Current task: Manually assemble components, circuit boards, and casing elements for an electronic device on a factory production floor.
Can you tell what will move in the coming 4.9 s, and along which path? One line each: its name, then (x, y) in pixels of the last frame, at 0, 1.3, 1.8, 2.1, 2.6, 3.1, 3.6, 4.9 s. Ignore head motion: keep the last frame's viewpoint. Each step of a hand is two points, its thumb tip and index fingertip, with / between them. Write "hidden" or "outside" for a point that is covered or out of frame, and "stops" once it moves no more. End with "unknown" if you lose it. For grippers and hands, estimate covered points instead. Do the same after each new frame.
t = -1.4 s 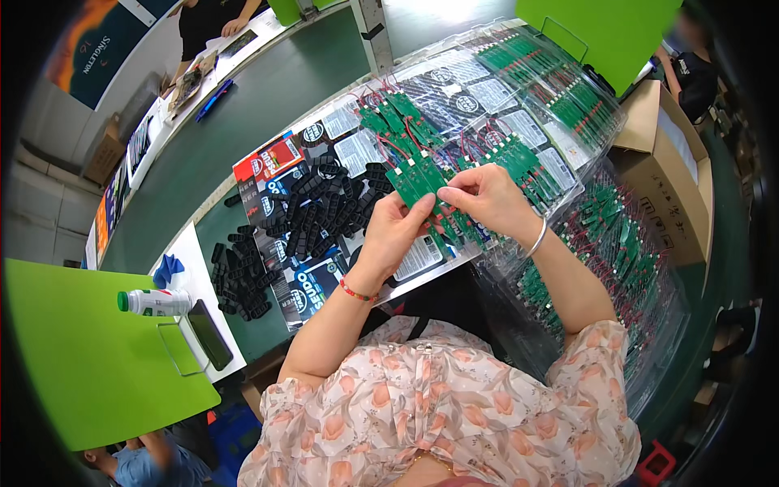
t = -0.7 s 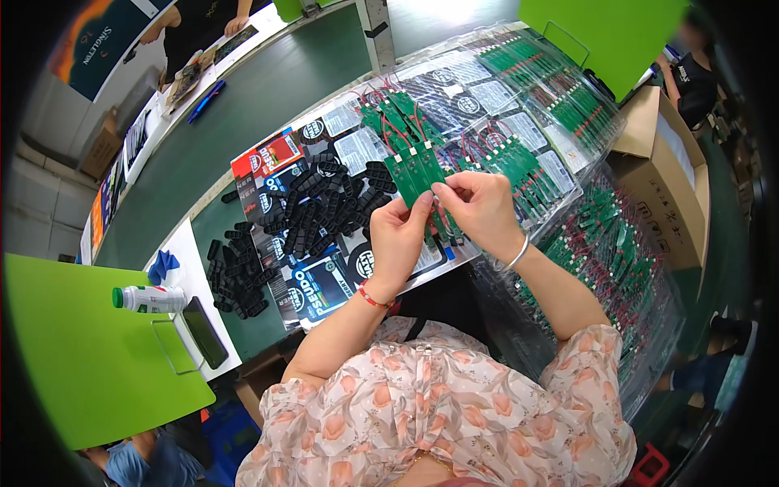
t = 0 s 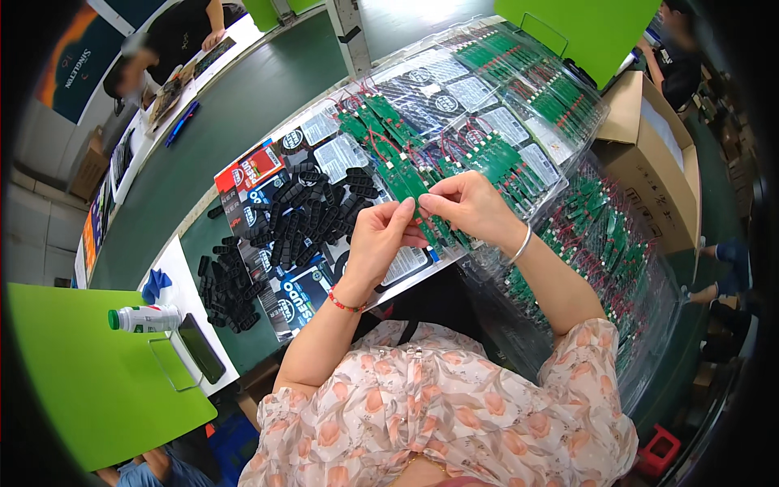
small green circuit board panel: (403, 181) (410, 173) (430, 180) (438, 183) hidden hidden hidden hidden
green circuit board panel with red wires: (494, 158) (494, 158) (494, 158) (494, 158) (502, 156) (467, 129) (418, 165) (363, 165)
left hand: (413, 202)/(424, 217) (415, 195)/(418, 215) (441, 195)/(433, 199) (450, 206)/(416, 158) (450, 214)/(439, 176) (436, 170)/(456, 181) (421, 182)/(424, 185) (383, 180)/(376, 182)
right hand: (427, 200)/(429, 210) (428, 196)/(437, 204) (468, 165)/(481, 173) (506, 162)/(516, 158) (515, 155)/(525, 151) (503, 136)/(497, 136) (447, 183)/(443, 194) (427, 167)/(436, 175)

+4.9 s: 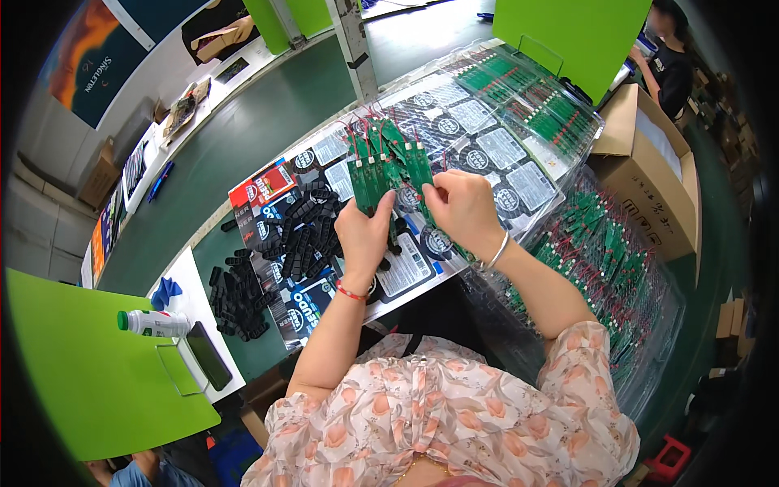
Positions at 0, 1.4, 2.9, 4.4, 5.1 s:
green circuit board panel with red wires: (370, 184) (368, 203) (368, 205) (383, 184) (407, 185)
left hand: (389, 199)/(382, 201) (412, 215)/(402, 241) (363, 211)/(346, 195) (391, 201)/(400, 208) (403, 206)/(407, 230)
right hand: (429, 186)/(438, 193) (423, 223)/(435, 235) (378, 216)/(394, 216) (414, 196)/(428, 208) (413, 211)/(422, 225)

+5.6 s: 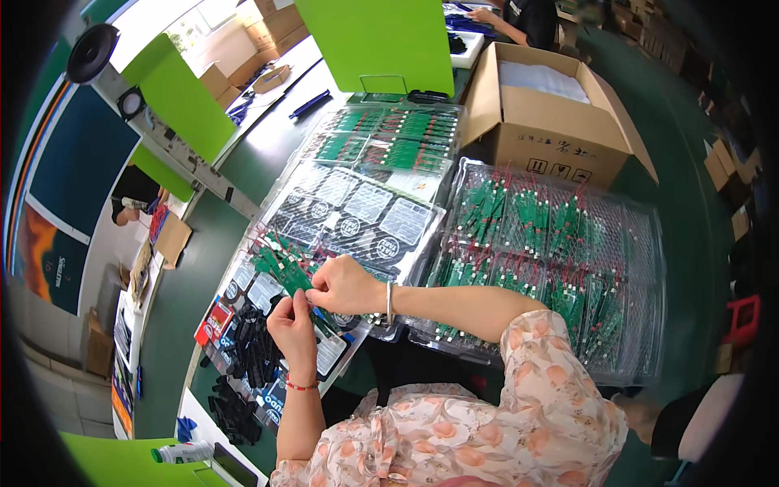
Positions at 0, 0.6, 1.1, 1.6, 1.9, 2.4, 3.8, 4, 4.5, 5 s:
green circuit board panel with red wires: (292, 278) (273, 259) hidden hidden hidden hidden hidden hidden hidden hidden
green circuit board panel with red wires: (408, 140) (408, 140) (408, 140) (406, 145) (406, 143) (303, 281) (281, 320) stops
left hand: (300, 291)/(307, 314) (272, 259)/(283, 272) (268, 258)/(271, 265) (291, 288)/(296, 292) (288, 298)/(294, 300) (316, 283)/(332, 280) (289, 324)/(259, 310) (275, 318)/(264, 314) (308, 304)/(315, 328) (321, 293)/(328, 319)
right hand: (311, 293)/(327, 293) (297, 253)/(304, 246) (331, 181)/(339, 178) (409, 144)/(419, 135) (415, 124)/(421, 120) (327, 255)/(330, 259) (309, 301)/(327, 305) (305, 304)/(319, 311) (325, 307)/(346, 312) (330, 296)/(348, 302)

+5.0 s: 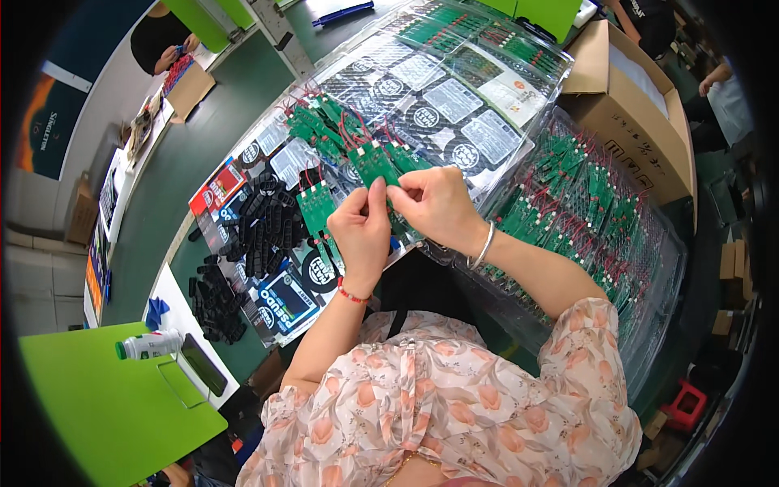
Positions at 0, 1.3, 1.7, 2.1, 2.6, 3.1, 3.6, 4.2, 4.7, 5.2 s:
green circuit board panel with red wires: (318, 207) (319, 208) (306, 173) (300, 196) (306, 209) (371, 181) (367, 174) (375, 179) (367, 170) (378, 168)
left hand: (379, 182)/(376, 216) (308, 214)/(295, 216) (316, 197)/(305, 193) (305, 203)/(323, 214) (316, 224)/(327, 231) (366, 203)/(370, 222) (369, 185)/(394, 194) (379, 196)/(382, 225) (373, 190)/(378, 220) (388, 178)/(394, 208)
right hand: (394, 189)/(410, 203) (347, 209)/(365, 201) (328, 181)/(337, 182) (323, 201)/(340, 214) (335, 209)/(361, 229) (378, 202)/(411, 211) (407, 171)/(429, 175) (391, 196)/(407, 210) (385, 192)/(405, 202) (403, 176)/(421, 178)

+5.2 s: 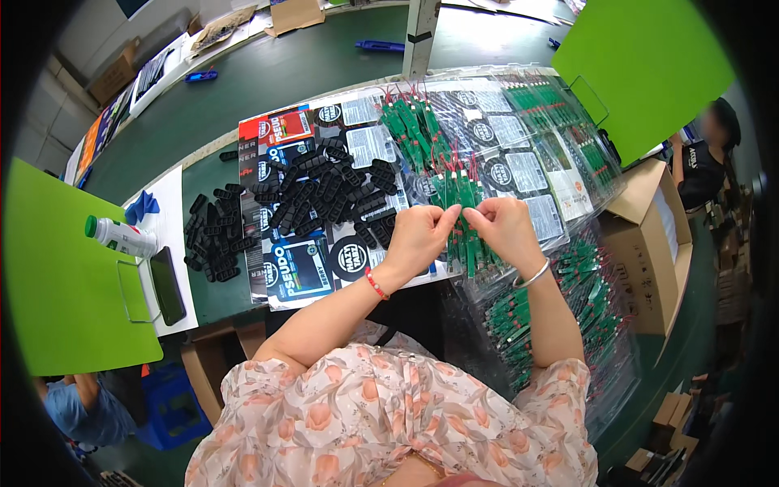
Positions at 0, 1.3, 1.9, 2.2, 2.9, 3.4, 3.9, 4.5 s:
blue plastic casing: (380, 45) (348, 48) (207, 202) (230, 225) (234, 236) (220, 236) (211, 241) (215, 241)
narrow green circuit board with red wire: hidden hidden hidden hidden (417, 115) (346, 101) (297, 205) (310, 217)
left hand: (456, 208)/(443, 235) (265, 223)/(274, 229) (259, 209)/(281, 194) (260, 218)/(282, 204) (264, 228)/(276, 205) (259, 227)/(271, 204) (257, 233)/(271, 213) (257, 234)/(270, 214)
right hand: (467, 213)/(478, 222) (385, 60)/(390, 57) (294, 223)/(288, 193) (324, 197)/(331, 182) (420, 120)/(428, 117) (328, 109)/(336, 101) (288, 198)/(293, 187) (300, 198)/(302, 188)

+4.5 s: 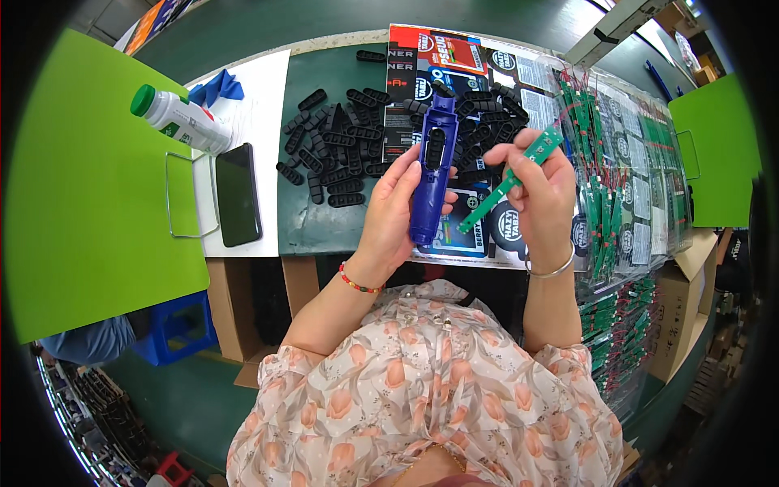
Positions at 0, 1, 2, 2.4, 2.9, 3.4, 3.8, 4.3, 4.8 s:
blue plastic casing: (433, 172) (442, 160) (451, 163) (452, 168) (459, 171) (462, 169) (424, 92) (297, 0) (287, 14)
narrow green circuit board with red wire: (515, 175) (461, 172) (451, 167) (451, 164) (458, 167) (461, 165) (424, 84) outside (287, 12)
left hand: (416, 164)/(426, 144) (419, 163)/(431, 139) (436, 175)/(436, 145) (439, 180)/(432, 146) (445, 186)/(439, 150) (443, 181)/(439, 153) (398, 99)/(388, 79) (288, 4)/(285, 9) (278, 18)/(272, 22)
right hand: (513, 150)/(510, 139) (461, 185)/(463, 166) (450, 180)/(454, 176) (452, 173)/(464, 159) (457, 166)/(458, 167) (455, 163)/(455, 170) (470, 166)/(472, 147) (604, 244)/(603, 238) (671, 214)/(669, 213)

